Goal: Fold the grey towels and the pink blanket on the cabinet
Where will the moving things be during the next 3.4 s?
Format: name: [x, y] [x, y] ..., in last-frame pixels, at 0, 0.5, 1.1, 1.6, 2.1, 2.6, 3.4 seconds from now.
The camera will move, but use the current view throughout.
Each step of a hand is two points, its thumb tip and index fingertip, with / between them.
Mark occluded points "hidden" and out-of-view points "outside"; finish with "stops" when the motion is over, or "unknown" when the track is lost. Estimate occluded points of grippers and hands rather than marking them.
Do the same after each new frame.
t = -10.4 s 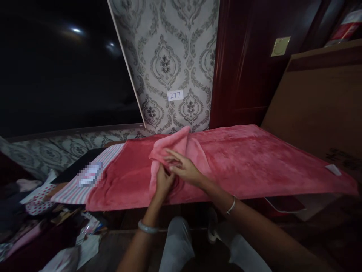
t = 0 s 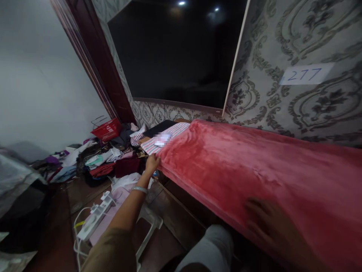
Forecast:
pink fleece blanket: [283, 178] [301, 190] [305, 201] [267, 166] [272, 163] [282, 165] [305, 173]
left hand: [158, 157]/[158, 155] [154, 152]/[154, 153] [176, 148]/[174, 141] [243, 170]/[243, 159] [256, 171]/[258, 162] outside outside
right hand: [253, 216]/[245, 202] [266, 228]/[249, 215] [247, 230]/[243, 229] unknown

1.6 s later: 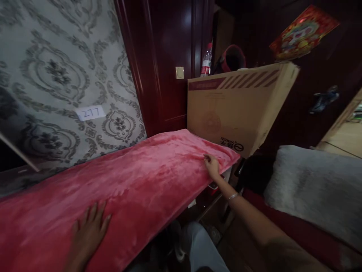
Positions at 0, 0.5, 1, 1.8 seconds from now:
pink fleece blanket: [119, 193] [125, 184] [137, 176] [143, 173]
left hand: [105, 217]/[103, 203] [116, 204]/[116, 193] [170, 174]/[171, 164] [171, 176]/[172, 163]
right hand: [204, 160]/[200, 155] [206, 151]/[204, 149] [196, 137]/[199, 137] [189, 140]/[188, 137]

